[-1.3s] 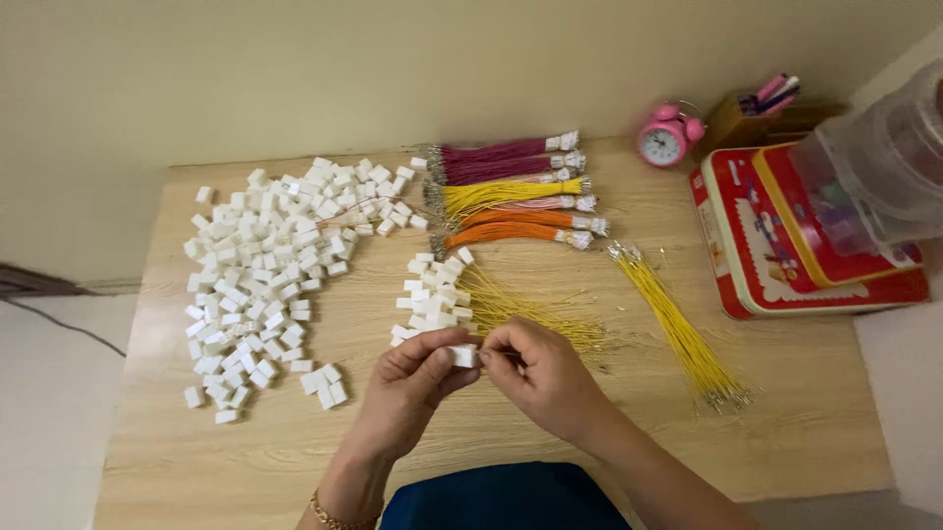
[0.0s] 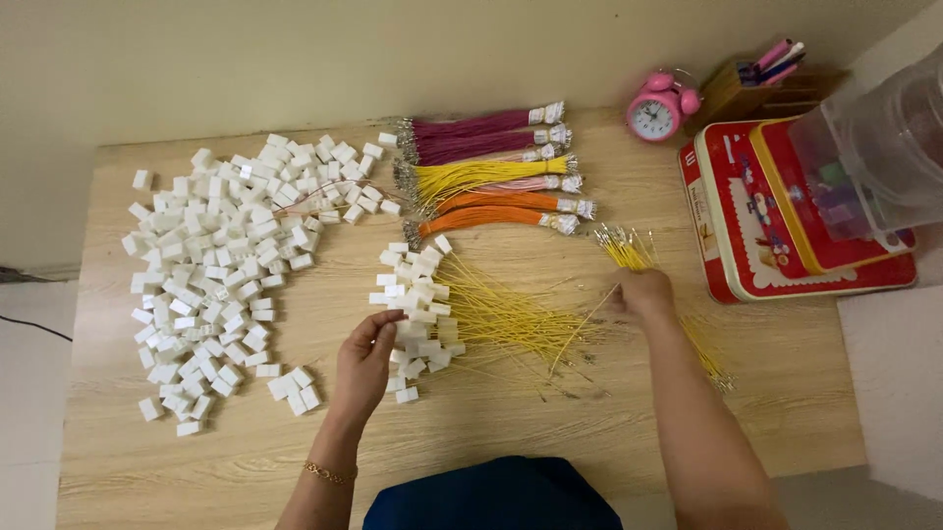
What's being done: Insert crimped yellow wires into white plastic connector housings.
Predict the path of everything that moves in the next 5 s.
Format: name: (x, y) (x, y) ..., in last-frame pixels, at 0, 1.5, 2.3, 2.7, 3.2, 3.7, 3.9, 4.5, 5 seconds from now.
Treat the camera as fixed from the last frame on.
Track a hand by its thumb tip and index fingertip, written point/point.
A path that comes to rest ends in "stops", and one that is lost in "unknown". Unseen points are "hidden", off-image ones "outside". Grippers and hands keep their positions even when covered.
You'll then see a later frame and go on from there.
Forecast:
white connector housing: hidden (256, 369) (402, 342) (405, 352) (413, 356) (418, 358) (422, 361) stops
crimped yellow wire: (584, 324) (472, 350) (493, 357) (490, 355) (488, 357) (488, 357) (489, 363) (479, 359) (476, 366)
left hand: (392, 329)/(404, 315) (304, 368)/(281, 366) (397, 361)/(401, 309) (403, 373)/(403, 340) (399, 368)/(408, 338) (399, 365)/(413, 336) (400, 366)/(419, 336) (402, 368)/(416, 331) (408, 371)/(419, 353)
right hand: (625, 275)/(622, 286) (453, 355)/(447, 347) (456, 366)/(453, 357) (455, 362)/(455, 350) (455, 366)/(459, 359) (457, 368)/(457, 362) (456, 373)/(457, 372) (458, 374)/(452, 365) (448, 376)/(448, 377)

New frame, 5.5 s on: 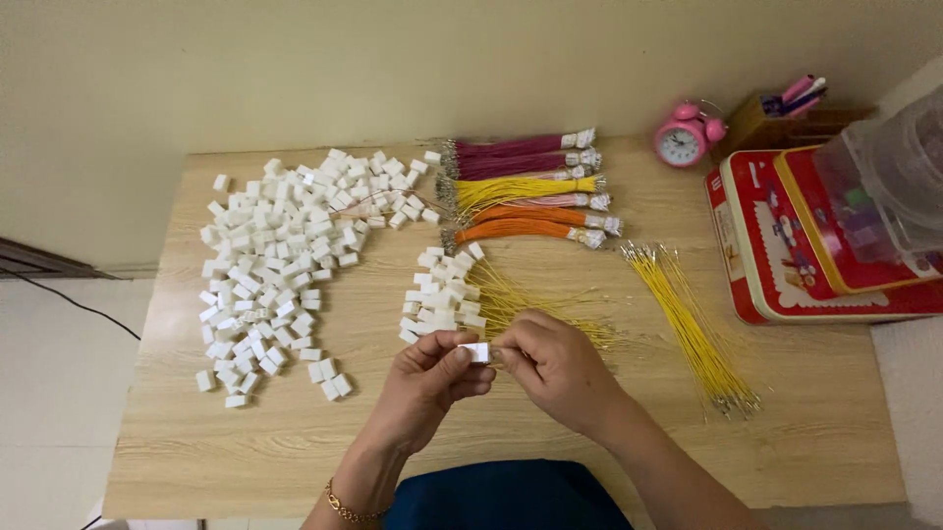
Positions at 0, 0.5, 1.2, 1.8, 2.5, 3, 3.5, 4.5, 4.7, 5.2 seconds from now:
white connector housing: (474, 352) (460, 329) hidden hidden hidden hidden hidden hidden hidden hidden
white connector housing: (342, 384) (342, 384) (350, 382) (329, 393) (426, 310) (449, 306) (441, 310) (451, 317) (458, 318) (465, 322)
crimped yellow wire: hidden hidden (686, 310) (685, 294) (682, 257) (551, 309) (536, 318) (529, 322) stops
left hand: (464, 354)/(475, 339) (461, 337)/(459, 324) (355, 392)/(342, 381) (341, 413)/(330, 390) (441, 329)/(422, 302) (441, 304)/(447, 292) (430, 308)/(449, 284) (431, 314)/(453, 295) (437, 317)/(456, 296) (447, 320)/(459, 304)
right hand: (502, 354)/(506, 359) (649, 277)/(655, 276) (686, 277)/(690, 279) (705, 254)/(704, 252) (652, 252)/(648, 239) (518, 315)/(512, 308) (504, 328)/(499, 321) (507, 322)/(507, 320) (509, 320)/(508, 318) (503, 332)/(504, 324)

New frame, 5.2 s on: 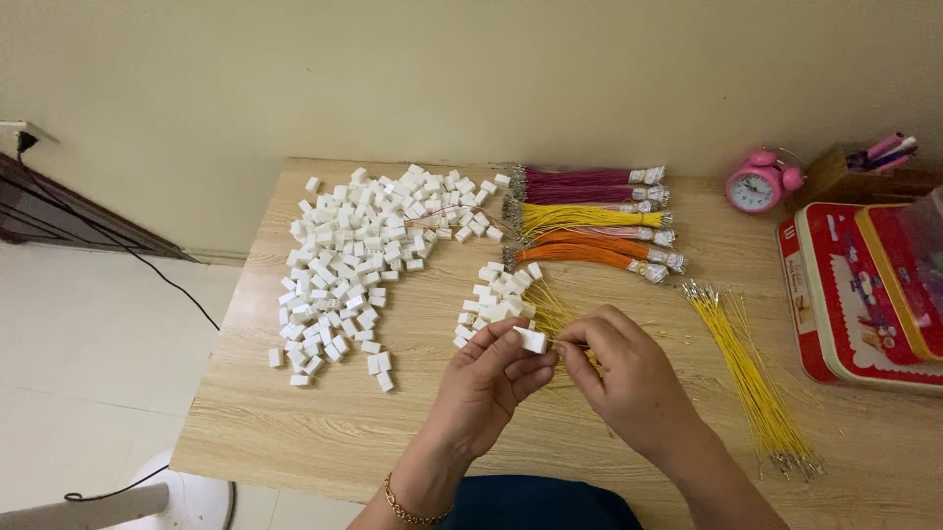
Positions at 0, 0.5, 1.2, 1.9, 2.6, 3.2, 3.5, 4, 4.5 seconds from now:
white connector housing: (530, 340) (534, 346) (506, 335) hidden hidden hidden hidden hidden hidden
white connector housing: (385, 381) (385, 381) (385, 381) (385, 381) (373, 373) (499, 342) (496, 336) (511, 339) (515, 342)
crimped yellow wire: hidden hidden hidden (720, 343) (753, 331) (590, 371) (588, 363) (575, 363) (578, 361)
left hand: (512, 336)/(523, 323) (520, 343)/(530, 331) (504, 346)/(497, 332) (391, 400)/(358, 389) (382, 380)/(369, 380) (513, 349)/(508, 324) (489, 330)/(498, 316) (493, 330)/(502, 318) (495, 336)/(508, 316)
right hand: (566, 354)/(567, 347) (563, 354)/(569, 350) (688, 317)/(687, 313) (723, 321)/(721, 323) (733, 318)/(741, 312) (559, 369)/(557, 360) (565, 361)/(564, 352) stops

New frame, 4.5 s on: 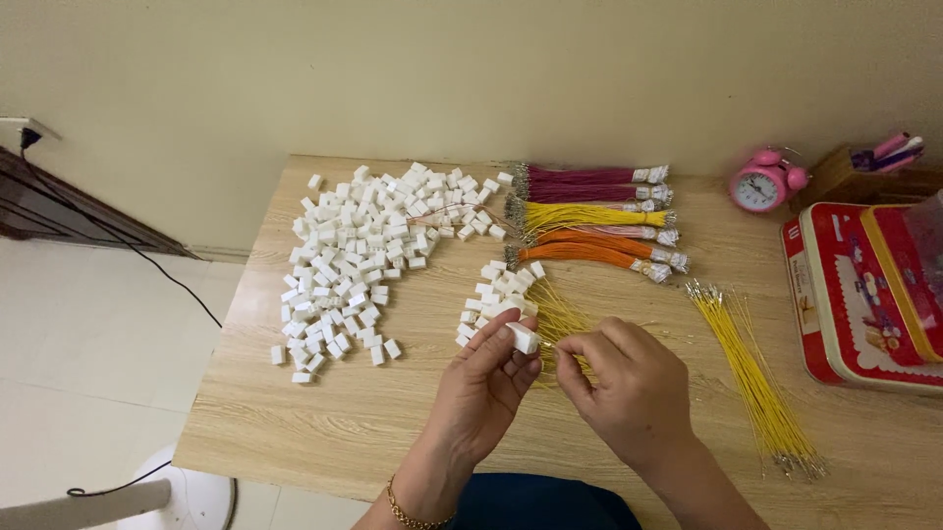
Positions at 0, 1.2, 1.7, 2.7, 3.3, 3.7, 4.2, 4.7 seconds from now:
white connector housing: (523, 339) (534, 344) (530, 345) (535, 353) (532, 354) (537, 347) (502, 345) hidden
crimped yellow wire: (586, 358) (589, 358) (585, 362) (585, 366) (565, 365) (568, 359) hidden hidden
left hand: (502, 333)/(515, 312) (516, 341)/(525, 320) (513, 344)/(521, 324) (514, 351)/(520, 334) (514, 356)/(518, 342) (518, 352)/(521, 337) (504, 354)/(499, 345) (373, 364)/(358, 355)
right hand: (570, 351)/(572, 352) (564, 362)/(564, 355) (554, 362)/(556, 358) (556, 365)/(560, 365) (548, 362)/(555, 363) (553, 354)/(560, 357) (739, 321)/(739, 319) (745, 333)/(756, 351)

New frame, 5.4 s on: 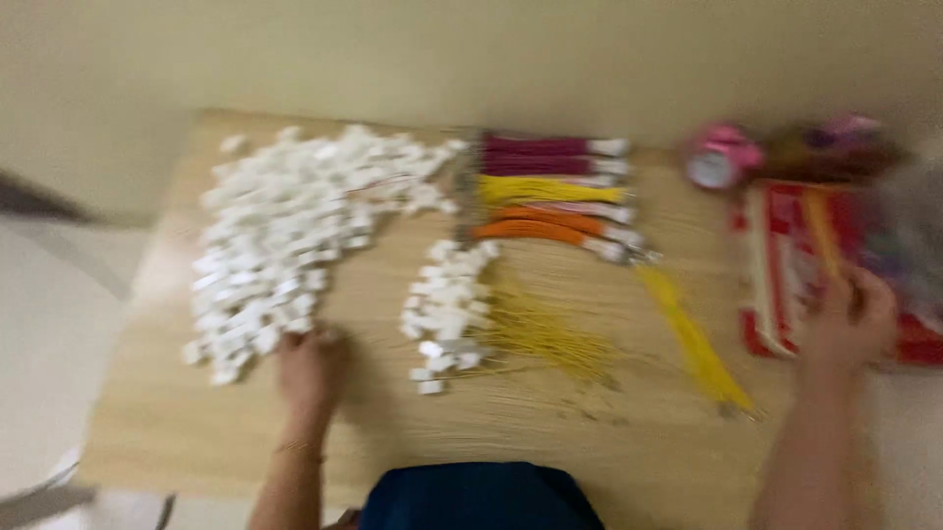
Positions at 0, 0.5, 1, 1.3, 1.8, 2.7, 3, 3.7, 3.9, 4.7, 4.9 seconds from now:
white connector housing: (354, 335) (353, 334) (453, 320) (447, 318) (468, 325) (487, 340) (485, 340) (490, 310) (466, 296) hidden hidden
crimped yellow wire: hidden (844, 301) (570, 345) (554, 344) (549, 340) (542, 343) (536, 344) (567, 325) hidden hidden hidden
crimped yellow wire: hidden hidden hidden hidden hidden hidden hidden hidden hidden (705, 303) (742, 296)
left hand: (334, 333)/(326, 336) (365, 333)/(357, 319) (445, 321)/(453, 285) (437, 312)/(445, 288) (454, 319)/(462, 295) (472, 333)/(479, 313) (472, 336)/(478, 315) (481, 314)/(483, 295) (472, 313)/(470, 297) (331, 350)/(308, 339) (334, 344)/(320, 340)
right hand: (855, 279)/(848, 268) (820, 283)/(820, 278) (541, 348)/(531, 323) (530, 342)/(528, 331) (532, 338)/(532, 336) (517, 349)/(520, 342) (512, 347)/(514, 341) (545, 308)/(544, 306) (660, 270)/(662, 269) (707, 262)/(708, 269) (734, 266)/(739, 251)

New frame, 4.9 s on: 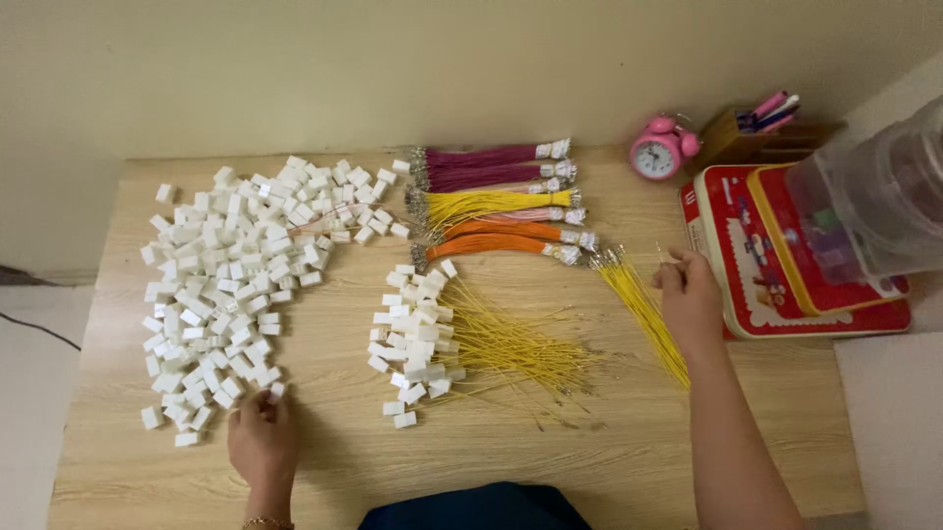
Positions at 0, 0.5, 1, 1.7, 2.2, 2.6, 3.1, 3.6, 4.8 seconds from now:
white connector housing: (276, 390) (350, 361) (400, 378) (391, 389) (400, 406) (409, 404) (409, 399) (416, 403) (417, 407)
crimped yellow wire: (678, 299) (686, 304) (545, 372) (530, 390) (498, 397) (490, 394) stops
left hand: (283, 401)/(268, 399) (359, 373)/(346, 341) (408, 380)/(410, 334) (403, 384)/(412, 338) (402, 397)/(406, 359) (398, 386)/(407, 359) (394, 388)/(401, 361) (402, 390)/(408, 366) (412, 392)/(415, 375)
right hand: (667, 271)/(669, 255) (654, 285)/(657, 271) (510, 379)/(501, 351) (493, 397)/(482, 376) (469, 405)/(462, 392) (465, 399)/(461, 390) (463, 400)/(459, 392) (460, 403)/(462, 380) (457, 398)/(457, 395)

